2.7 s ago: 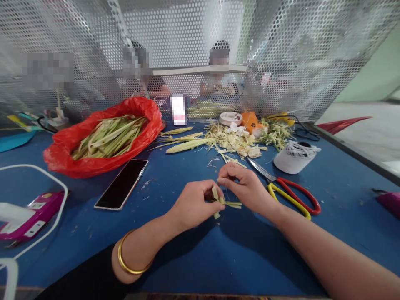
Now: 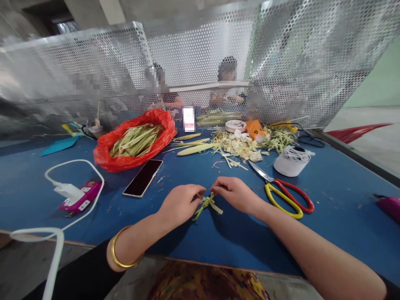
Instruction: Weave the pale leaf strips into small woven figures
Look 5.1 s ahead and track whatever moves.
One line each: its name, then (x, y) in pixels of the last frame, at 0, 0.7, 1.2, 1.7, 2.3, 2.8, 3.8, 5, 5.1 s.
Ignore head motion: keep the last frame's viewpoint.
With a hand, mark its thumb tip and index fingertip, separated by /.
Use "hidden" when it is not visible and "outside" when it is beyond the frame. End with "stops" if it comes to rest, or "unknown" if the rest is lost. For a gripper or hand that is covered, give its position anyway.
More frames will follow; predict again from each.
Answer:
left hand: (200, 199)/(208, 195) (195, 193)/(199, 198) (199, 203)/(198, 198) (199, 191)/(198, 195) (200, 188)/(199, 192) (205, 185)/(208, 187) (209, 187)/(207, 190) (202, 188)/(205, 191) (203, 187)/(205, 191)
right hand: (215, 188)/(214, 194) (210, 188)/(212, 196) (210, 187)/(212, 195) (211, 188)/(212, 195) (209, 189)/(209, 195) (209, 186)/(212, 194) (212, 187)/(208, 189) (211, 189)/(205, 188) (211, 189)/(206, 187)

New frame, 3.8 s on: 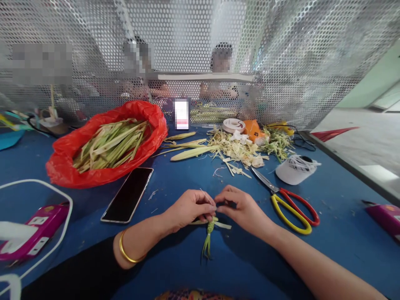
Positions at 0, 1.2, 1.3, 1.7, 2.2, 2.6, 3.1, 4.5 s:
small woven leaf figure: (211, 225) (209, 222) (209, 221) (210, 221) (209, 221) (207, 219) (205, 218) (205, 216)
left hand: (219, 208)/(215, 210) (207, 206)/(212, 210) (208, 205)/(212, 210) (211, 204)/(212, 209) (209, 204)/(208, 206) (203, 201)/(202, 203) (203, 198)/(202, 201) (209, 200)/(208, 202)
right hand: (219, 205)/(216, 207) (218, 206)/(212, 206) (218, 207)/(212, 205) (216, 207)/(211, 202) (228, 214)/(217, 219) (233, 220)/(224, 229) (216, 210)/(219, 220) (217, 209)/(218, 219)

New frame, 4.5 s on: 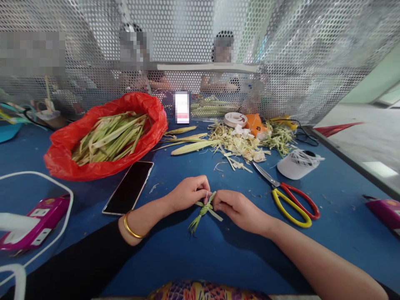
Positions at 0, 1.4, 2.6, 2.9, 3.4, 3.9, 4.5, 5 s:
small woven leaf figure: (206, 209) (205, 212) (205, 206) (210, 205) (210, 202) (208, 202) (212, 203) (210, 199)
left hand: (210, 194)/(208, 195) (217, 197)/(215, 204) (207, 198)/(208, 200) (211, 197)/(207, 200) (208, 192)/(206, 197) (210, 190)/(206, 195) (214, 195)/(212, 198) (211, 191)/(209, 196)
right hand: (217, 203)/(218, 212) (221, 185)/(219, 188) (217, 196)/(208, 195) (217, 196)/(209, 193) (217, 195)/(211, 191) (217, 195)/(210, 191) (216, 194)/(213, 198) (218, 191)/(220, 197)

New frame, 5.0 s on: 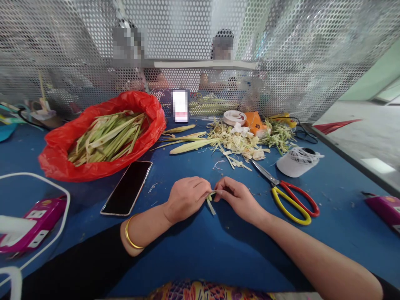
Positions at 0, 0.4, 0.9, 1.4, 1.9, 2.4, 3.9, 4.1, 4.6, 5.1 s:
small woven leaf figure: (209, 198) (202, 191) (203, 189) (204, 194) (206, 196) (207, 195) (201, 191) (205, 192) (203, 197) (201, 196)
left hand: (210, 190)/(208, 195) (202, 179)/(199, 182) (205, 181)/(203, 184) (207, 183)/(204, 186) (210, 188)/(206, 191) (210, 188)/(207, 192) (204, 179)/(202, 182) (203, 177)/(200, 180) (208, 183)/(204, 186) (206, 181)/(202, 183)
right hand: (217, 190)/(219, 196) (222, 207)/(222, 217) (216, 181)/(208, 176) (205, 185)/(207, 189) (203, 190)/(199, 189) (208, 185)/(208, 190) (215, 186)/(218, 193) (212, 188)/(218, 194) (212, 189)/(216, 194) (210, 188)/(211, 190)

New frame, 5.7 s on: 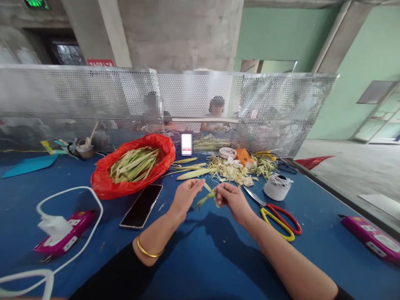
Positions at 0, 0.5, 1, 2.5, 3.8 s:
small woven leaf figure: (211, 195) (209, 200) (211, 202) (207, 201) (196, 195)
left hand: (206, 181)/(205, 185) (213, 199)/(212, 203) (212, 201)/(212, 205) (210, 199)/(209, 206) (202, 195)/(196, 201)
right hand: (215, 187)/(216, 193) (222, 188)/(222, 194) (214, 204)/(209, 197) (213, 201)/(216, 205) (271, 212)/(265, 208)

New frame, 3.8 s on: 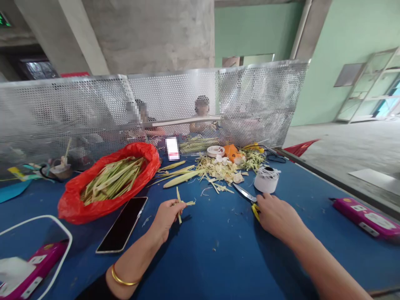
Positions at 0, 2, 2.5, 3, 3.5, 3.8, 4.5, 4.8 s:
small woven leaf figure: (181, 204) (204, 165) (206, 167) (207, 168) (208, 170) (205, 168) (190, 196) (197, 202)
red and yellow scissors: (255, 202) (228, 178) (228, 179) (227, 179) (226, 181) (233, 176) (217, 195) (222, 192)
left hand: (187, 203)/(182, 211) (207, 162)/(205, 164) unknown
right hand: (262, 209)/(256, 206) (220, 177)/(222, 185) (220, 176)/(223, 185) (218, 178)/(223, 185) (216, 181)/(221, 188) (223, 174)/(225, 181) (213, 205)/(213, 191) (214, 199)/(217, 183)

